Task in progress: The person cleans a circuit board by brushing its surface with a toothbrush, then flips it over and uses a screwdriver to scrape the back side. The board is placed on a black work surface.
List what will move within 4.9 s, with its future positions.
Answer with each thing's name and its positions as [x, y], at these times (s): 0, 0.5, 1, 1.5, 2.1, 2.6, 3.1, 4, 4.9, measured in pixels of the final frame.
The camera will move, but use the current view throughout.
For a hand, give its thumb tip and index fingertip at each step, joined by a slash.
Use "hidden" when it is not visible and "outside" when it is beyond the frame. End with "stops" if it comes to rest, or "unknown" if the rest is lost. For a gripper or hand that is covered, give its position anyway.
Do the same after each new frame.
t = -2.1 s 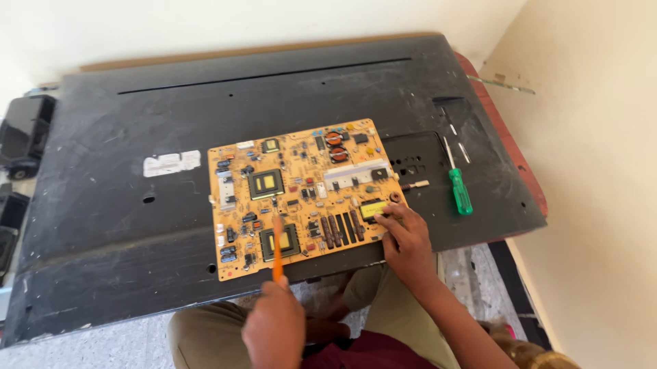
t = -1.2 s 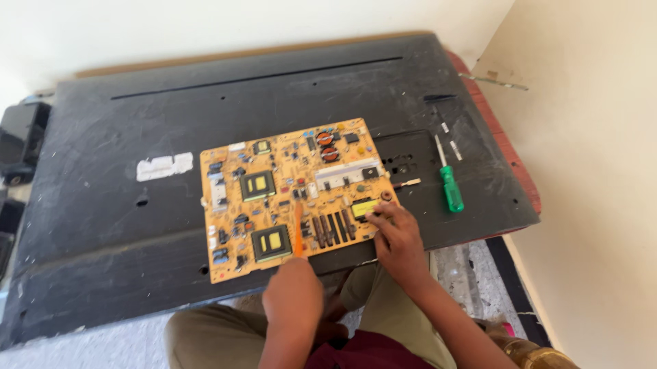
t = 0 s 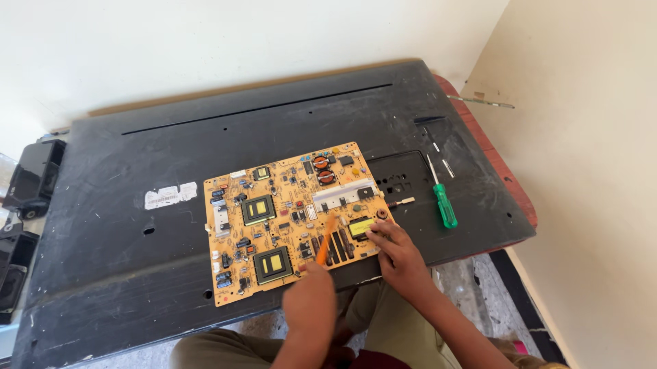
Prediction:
circuit board: [292, 221] [292, 221] [292, 221] [287, 224] [280, 227] [284, 224] [287, 219] [250, 211] [269, 264]
orange toothbrush: [323, 249] [336, 255] [349, 269] [350, 241] [404, 236] [408, 178] [423, 187] stops
left hand: [334, 274]/[325, 284] [335, 282]/[324, 293] [351, 282]/[338, 295] [352, 261]/[341, 274] [401, 310]/[396, 267] [342, 292]/[325, 241] [293, 248]/[298, 233] [160, 196]/[173, 210] [355, 242]/[334, 232]
right hand: [383, 249]/[370, 233] [382, 246]/[378, 223] [381, 244]/[380, 214] [397, 236]/[395, 211] [401, 252]/[402, 236] [406, 199]/[404, 184] [452, 240]/[461, 216] [353, 242]/[332, 254] [357, 263]/[341, 276]

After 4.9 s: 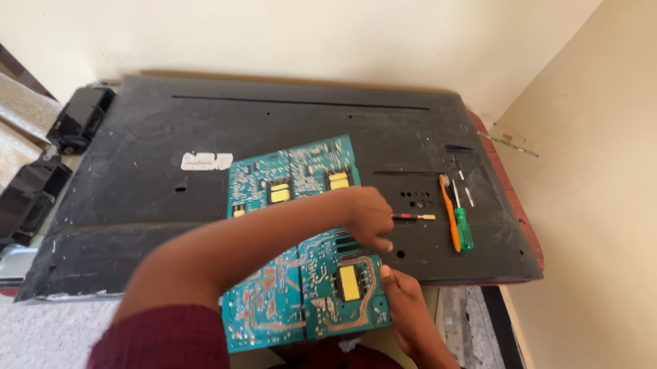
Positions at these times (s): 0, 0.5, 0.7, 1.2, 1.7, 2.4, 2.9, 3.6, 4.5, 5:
circuit board: [301, 251] [310, 242] [307, 244] [311, 213] [313, 200] [314, 209] [313, 203] stops
double-ended metal scraper with red and black grip: [404, 216] [404, 216] [404, 216] [404, 216] [404, 216] [404, 217] [397, 241] [384, 280] [341, 254] [347, 257]
left hand: [389, 247]/[367, 233] [183, 299]/[171, 295] [244, 337]/[245, 341] [249, 288]/[241, 307] [263, 279]/[233, 274] [261, 272]/[231, 294] [311, 243]/[313, 257] [333, 287]/[327, 291] [289, 235]/[279, 213] [248, 241]/[255, 223]
right hand: [385, 267]/[366, 277] [393, 299]/[385, 310] [387, 326]/[386, 333] [373, 297]/[373, 304] [376, 278]/[376, 289] [400, 213]/[401, 203] [414, 214]/[408, 210] [364, 281]/[361, 279] [333, 251]/[329, 248] [334, 250]/[330, 250]

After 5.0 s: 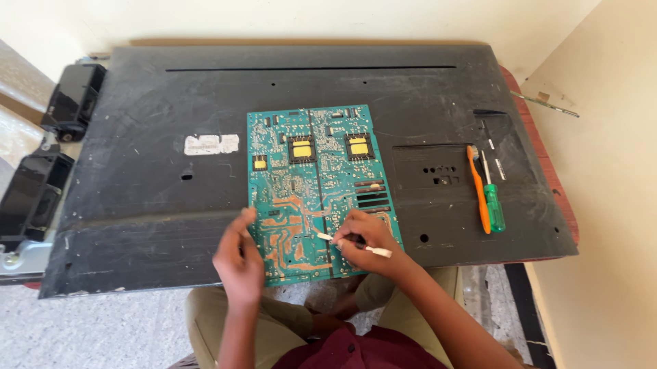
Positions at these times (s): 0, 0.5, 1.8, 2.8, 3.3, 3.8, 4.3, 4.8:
double-ended metal scraper with red and black grip: [354, 244] [349, 234] [330, 232] [330, 235] [329, 232] [328, 232] [326, 230] [331, 225]
left hand: [246, 234]/[252, 213] [280, 280]/[288, 260] [296, 288]/[278, 267] [271, 223]/[265, 205] [279, 230]/[279, 215] [288, 238]/[290, 222] [291, 233]/[287, 230] [270, 233]/[273, 215]
right hand: [341, 242]/[336, 241] [333, 233]/[330, 230] [312, 231]/[313, 227] [312, 233]/[314, 230] [313, 232]/[316, 228] [312, 230]/[314, 227] [312, 235]/[317, 228] [316, 228]/[317, 222]

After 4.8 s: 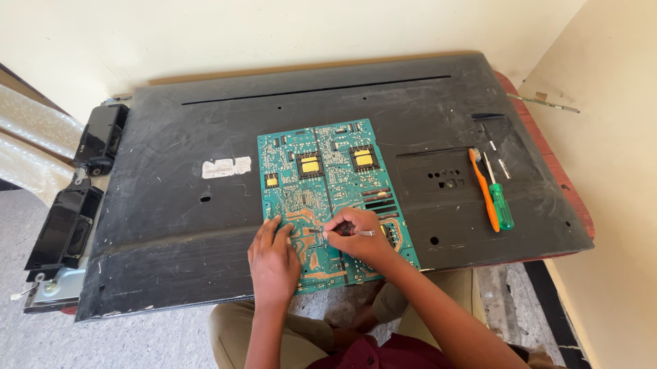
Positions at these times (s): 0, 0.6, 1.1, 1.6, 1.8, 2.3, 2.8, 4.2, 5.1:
double-ended metal scraper with red and black grip: [342, 232] [335, 239] [336, 237] [320, 240] [318, 237] [312, 238] [315, 241] [325, 243] [327, 268]
left hand: [286, 244]/[287, 227] [296, 243]/[295, 228] [277, 243]/[281, 224] [269, 246]/[274, 221] [269, 246]/[273, 220] [267, 247]/[257, 212] [262, 249]/[257, 215] [264, 251]/[271, 222] [263, 255]/[271, 224]
right hand: [328, 235]/[329, 230] [319, 250]/[320, 241] [325, 241]/[320, 237] [306, 245]/[302, 239] [305, 245]/[302, 238] [301, 247]/[297, 238] [300, 249]/[298, 243] [304, 252]/[309, 251] [309, 279]/[310, 274]

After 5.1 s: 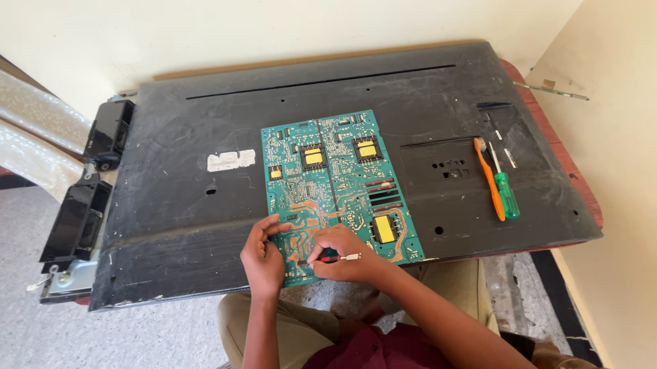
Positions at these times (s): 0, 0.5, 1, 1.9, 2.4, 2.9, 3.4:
right hand: [312, 270]/[313, 266] [309, 264]/[312, 258] [313, 267]/[314, 262] [310, 271]/[314, 266] [315, 257]/[315, 248] [316, 251]/[315, 244] [314, 251]/[312, 244]

